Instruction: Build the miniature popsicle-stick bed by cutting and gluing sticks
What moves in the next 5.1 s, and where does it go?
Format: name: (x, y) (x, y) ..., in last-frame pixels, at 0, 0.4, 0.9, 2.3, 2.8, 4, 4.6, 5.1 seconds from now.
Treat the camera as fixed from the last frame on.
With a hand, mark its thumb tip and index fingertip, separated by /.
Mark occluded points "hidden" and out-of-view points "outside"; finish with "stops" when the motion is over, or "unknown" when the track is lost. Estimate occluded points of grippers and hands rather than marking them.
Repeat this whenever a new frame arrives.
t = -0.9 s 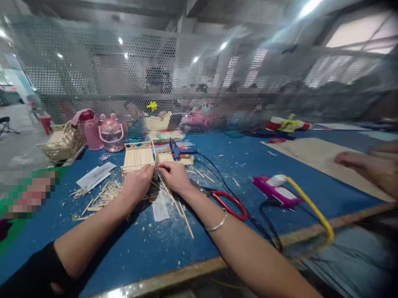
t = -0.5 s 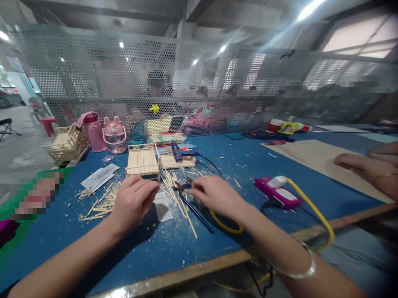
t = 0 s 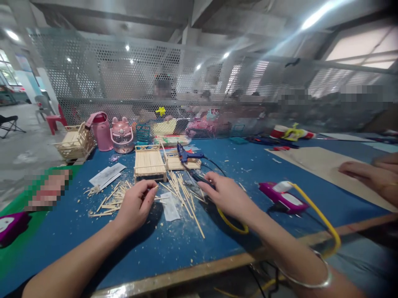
blue-handled cutting pliers: (200, 180) (169, 157) (175, 174) (167, 194) (166, 192) (195, 196) hidden hidden
thin wooden stick: (155, 186) (164, 197) (177, 219) (149, 191) (148, 190) (154, 185) (162, 179) (148, 168)
left hand: (156, 189)/(157, 191) (163, 194)/(164, 201) (178, 217)/(179, 227) (153, 191)/(156, 197) (154, 189)/(157, 194) (152, 190)/(160, 184) (157, 188)/(163, 178) (130, 177)/(135, 167)
right hand: (202, 180)/(206, 187) (185, 168)/(185, 173) (184, 208)/(170, 180) (180, 204)/(161, 176) (178, 201)/(162, 176) (199, 206)/(197, 189) (165, 187)/(161, 188) (162, 173)/(161, 174)

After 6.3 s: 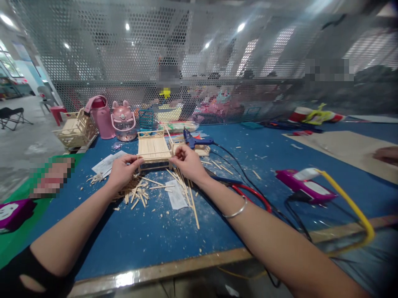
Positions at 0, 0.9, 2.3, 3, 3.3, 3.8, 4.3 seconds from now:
scissors with red and yellow handles: (244, 190) (244, 190) (255, 191) (183, 199) (183, 201) (185, 200) (185, 203)
thin wooden stick: (155, 156) hidden (163, 173) (162, 183) (164, 183) (168, 182) (164, 187)
left hand: (143, 160)/(143, 161) (171, 172)/(176, 162) (161, 174)/(168, 176) (162, 181)/(167, 190) (165, 182)/(169, 190) (167, 184)/(171, 192) (166, 184)/(168, 195)
right hand: (169, 158)/(174, 158) (169, 172)/(165, 175) (249, 217)/(226, 184) (165, 221)/(173, 183) (166, 221)/(171, 186) (170, 212)/(172, 193) (167, 221)/(173, 188)

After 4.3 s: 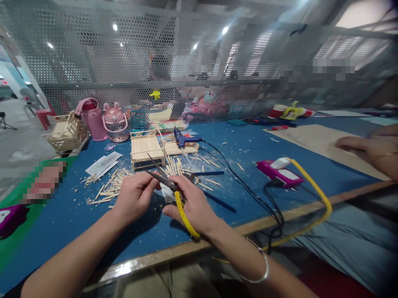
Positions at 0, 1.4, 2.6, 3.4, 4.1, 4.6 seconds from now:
scissors with red and yellow handles: (176, 194) (229, 183) stops
thin wooden stick: (157, 181) (156, 198) (173, 181) (173, 178) (172, 183) (172, 171)
left hand: (158, 178)/(160, 188) (162, 173)/(158, 179) (169, 197)/(165, 169) (168, 197)/(166, 173) stops
right hand: (160, 211)/(165, 182) (233, 187)/(231, 179) (166, 183)/(169, 193) (165, 181)/(169, 192) (165, 187)/(168, 195) (168, 172)/(174, 186)

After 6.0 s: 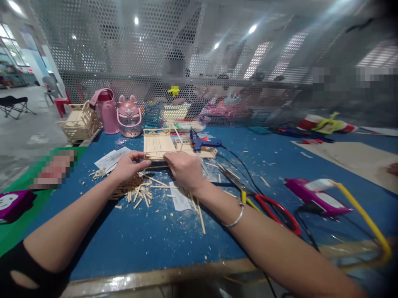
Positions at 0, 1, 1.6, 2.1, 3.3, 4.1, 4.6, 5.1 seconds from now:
right hand: (166, 160)/(163, 159) (177, 157)/(177, 158) (177, 157)/(177, 158) (175, 157)/(176, 158) (174, 158)/(175, 158) (174, 158)/(174, 158) (175, 159)/(175, 157) (176, 156)/(178, 157)

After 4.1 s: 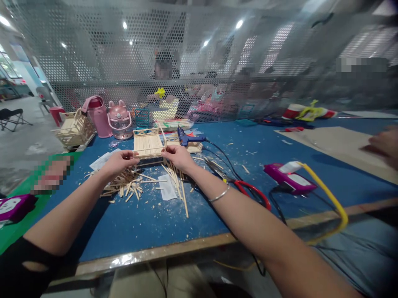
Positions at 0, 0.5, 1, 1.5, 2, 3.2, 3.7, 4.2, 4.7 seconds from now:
thin wooden stick: (150, 152) (150, 152) (150, 151) (151, 153) (150, 153) (151, 153) (151, 153) (155, 158) (160, 163)
left hand: (141, 161)/(139, 158) (140, 156)/(139, 158) (139, 157)/(139, 158) (140, 160)/(138, 161) (137, 161)/(137, 161) (140, 158)/(140, 158) (140, 160)/(138, 160) (149, 163)/(148, 163) (149, 166)/(153, 168)
right hand: (161, 154)/(162, 154) (161, 155)/(162, 154) (162, 153)/(165, 153) (163, 154)/(166, 156) (163, 154)/(167, 156) (164, 158)/(164, 154) (162, 155)/(165, 155) (160, 155)/(163, 156) (187, 134)/(186, 131)

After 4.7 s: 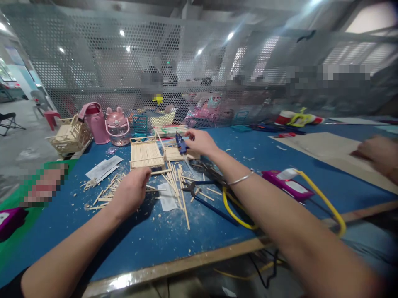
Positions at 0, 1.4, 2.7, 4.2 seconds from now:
blue hot glue gun: (183, 144) (200, 133) (186, 168) (160, 168)
thin wooden stick: (159, 172) (109, 150) (127, 160) (119, 160)
left hand: (147, 175)/(152, 178) (118, 153)/(118, 171) (135, 174)/(125, 177) (126, 180)/(123, 174)
right hand: (185, 141)/(184, 138) (197, 139)/(195, 139) (188, 177)/(184, 166) (162, 168)/(162, 179)

